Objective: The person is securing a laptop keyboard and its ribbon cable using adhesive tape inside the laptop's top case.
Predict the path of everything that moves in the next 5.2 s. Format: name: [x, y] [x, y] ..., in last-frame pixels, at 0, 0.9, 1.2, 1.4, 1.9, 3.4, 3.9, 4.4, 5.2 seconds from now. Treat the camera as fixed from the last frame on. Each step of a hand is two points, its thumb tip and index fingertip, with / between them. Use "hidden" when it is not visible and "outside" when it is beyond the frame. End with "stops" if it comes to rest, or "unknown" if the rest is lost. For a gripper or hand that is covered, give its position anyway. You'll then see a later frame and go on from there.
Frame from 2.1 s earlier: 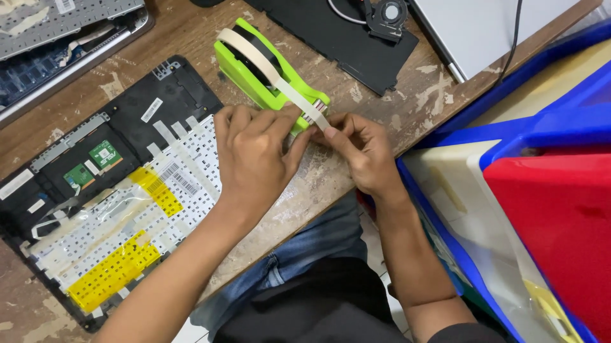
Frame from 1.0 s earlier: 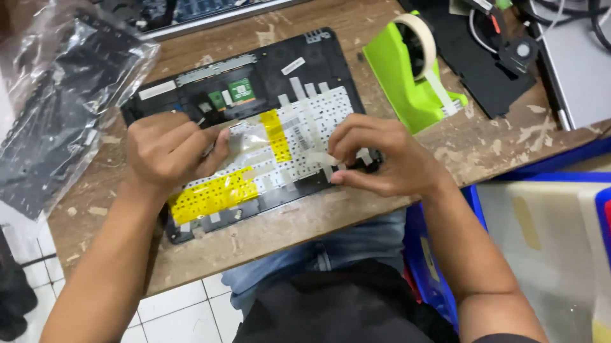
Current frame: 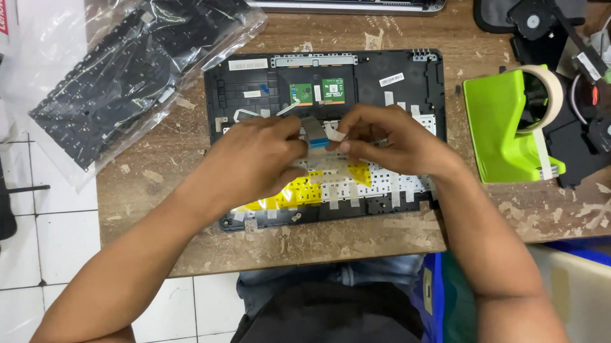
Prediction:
short strip of masking tape: [334, 134] [358, 172] [323, 166] [316, 162] [319, 153] [316, 161] [314, 162] [313, 160] [349, 162]
black ribbon cable with blue tip: [315, 133] [310, 100] [314, 121] stops
clear plastic film with yellow tape: [307, 176] [303, 192] [304, 196] [303, 193] [304, 193] [301, 191] [300, 191] [299, 191] [307, 161]
left hand: [302, 175]/[297, 159] [295, 165]/[326, 113] [330, 172]/[301, 177] [301, 163]/[301, 165] [295, 159]/[295, 164] [290, 167]/[275, 166] [293, 169]/[271, 164] [280, 170]/[272, 157] [313, 160]/[299, 155]
right hand: [344, 155]/[341, 143] [365, 175]/[368, 177] [330, 168]/[334, 168] [333, 161]/[332, 166] [340, 149]/[328, 148] [344, 159]/[353, 148] [337, 161]/[352, 152] [350, 157]/[358, 152] [398, 161]/[415, 161]

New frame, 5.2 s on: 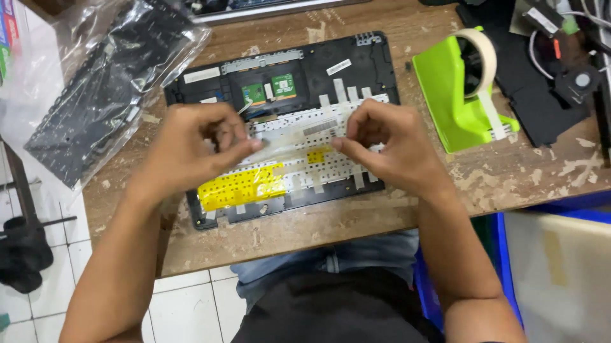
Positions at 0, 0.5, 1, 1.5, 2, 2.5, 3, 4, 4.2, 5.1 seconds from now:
short strip of masking tape: hidden hidden [514, 114] [501, 141] [516, 150] [383, 176] [282, 118] [267, 144] [270, 137] [274, 135]
black ribbon cable with blue tip: [260, 114] hidden hidden hidden hidden [255, 106] [254, 103] [251, 108] [250, 109] [243, 75]
clear plastic film with yellow tape: [265, 162] [265, 162] [265, 162] [265, 162] [265, 162] [263, 155] [263, 161] [258, 179] stops
left hand: [256, 151]/[242, 148] [433, 179]/[438, 167] [481, 146]/[479, 126] [474, 149]/[479, 127] [469, 155]/[483, 126] [261, 121]/[249, 127] [257, 135]/[249, 121] [262, 140]/[265, 134] [263, 133]/[264, 130] [266, 131]/[274, 129]
right hand: [335, 141]/[348, 138] [527, 115]/[508, 104] [514, 119]/[500, 134] [501, 150]/[498, 170] [508, 150]/[505, 161] [385, 181]/[389, 176] [300, 133]/[280, 116] [282, 150]/[272, 149] [285, 149]/[275, 144] [286, 149]/[296, 146]

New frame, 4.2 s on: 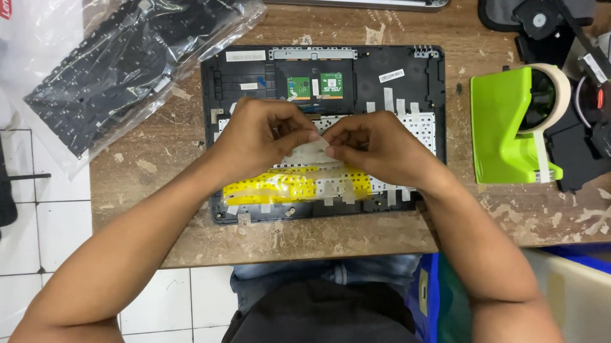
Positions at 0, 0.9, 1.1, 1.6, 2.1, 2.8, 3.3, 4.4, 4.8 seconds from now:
black ribbon cable with blue tip: [307, 109] [300, 69] [300, 68] [300, 66] [300, 61] [301, 61] [301, 58] [305, 100] [303, 94]
clear plastic film with yellow tape: [298, 183] [294, 184] [292, 184] [292, 181] [293, 185] [293, 182] [293, 183] [296, 164] [295, 163]
left hand: [313, 136]/[315, 133] [309, 132]/[318, 131] [307, 130]/[313, 128] [309, 127]/[312, 128] [309, 132]/[302, 112] [310, 125]/[298, 116] [312, 121]/[295, 116] [312, 111]/[289, 104] [308, 152]/[304, 149]
right hand: [332, 156]/[321, 149] [330, 155]/[342, 155] [326, 152]/[336, 153] [325, 152]/[336, 150] [319, 158]/[346, 153] [310, 141]/[339, 141] [314, 127]/[338, 139] [378, 93]/[381, 107] [329, 141]/[327, 131]

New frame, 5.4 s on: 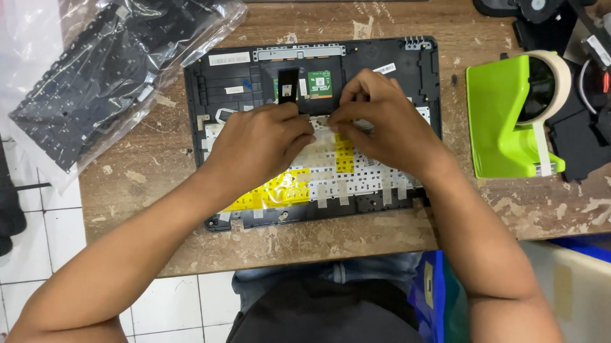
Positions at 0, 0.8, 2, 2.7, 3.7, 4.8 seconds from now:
black ribbon cable with blue tip: [287, 88] [289, 88] hidden hidden hidden [298, 121]
clear plastic film with yellow tape: [288, 164] [288, 161] [278, 158] [277, 157] [277, 157] [284, 167]
left hand: [311, 135]/[298, 139] [300, 121]/[299, 114] [346, 192]/[340, 158] [345, 190]/[344, 168] [304, 173]/[319, 141] [250, 90]/[261, 102]
right hand: [334, 130]/[329, 126] [352, 114]/[335, 99] [362, 188]/[329, 131] [389, 178]/[342, 142] [353, 170]/[324, 135] [343, 175]/[341, 172]

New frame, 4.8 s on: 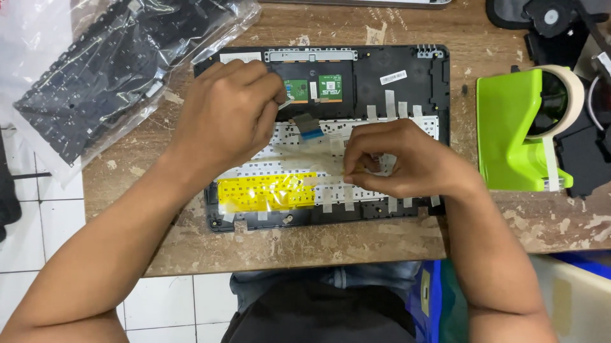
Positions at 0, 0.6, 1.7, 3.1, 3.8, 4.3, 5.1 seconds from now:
black ribbon cable with blue tip: [307, 126] [324, 104] [299, 89] [301, 113] [308, 110] [307, 131] [301, 122]
left hand: [261, 92]/[271, 104] [303, 156]/[318, 152] [293, 123]/[284, 115] [279, 138]/[296, 107] [272, 111]/[294, 104] [272, 125]/[298, 112] [318, 172]/[339, 153]
right hand: [350, 182]/[348, 179] [341, 133]/[340, 124] [329, 142]/[323, 104] [323, 121]/[314, 123] [342, 123]/[337, 128] [340, 141]/[329, 126] [368, 150]/[347, 131]

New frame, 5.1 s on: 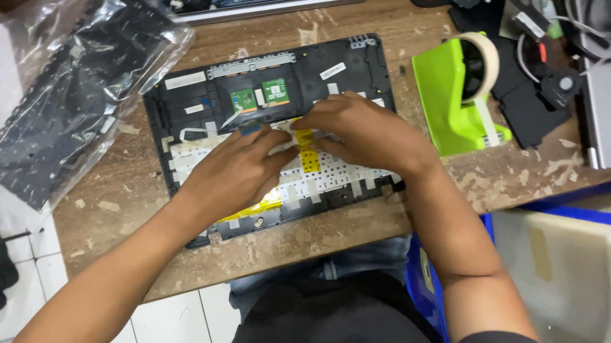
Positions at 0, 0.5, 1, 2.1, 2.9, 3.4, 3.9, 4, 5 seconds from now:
short strip of masking tape: hidden hidden [490, 121] [465, 149] [366, 170] [293, 127] [293, 131] [291, 132] hidden
black ribbon cable with blue tip: [250, 130] hidden hidden hidden [242, 121] [238, 118] [243, 119] [242, 121] hidden
left hand: [279, 173]/[295, 152] [293, 165]/[299, 151] [452, 184]/[481, 148] [469, 156]/[471, 136] [296, 138]/[307, 138] [274, 139]/[286, 132] [274, 146]/[286, 139] [270, 146]/[284, 140] [336, 146]/[344, 133]
right hand: [319, 143]/[295, 129] [510, 129]/[509, 114] [496, 125]/[484, 134] [462, 155]/[457, 156] [363, 168]/[365, 172] [307, 132]/[309, 137] [302, 131]/[319, 137] [308, 131]/[344, 131] [510, 141]/[517, 130]

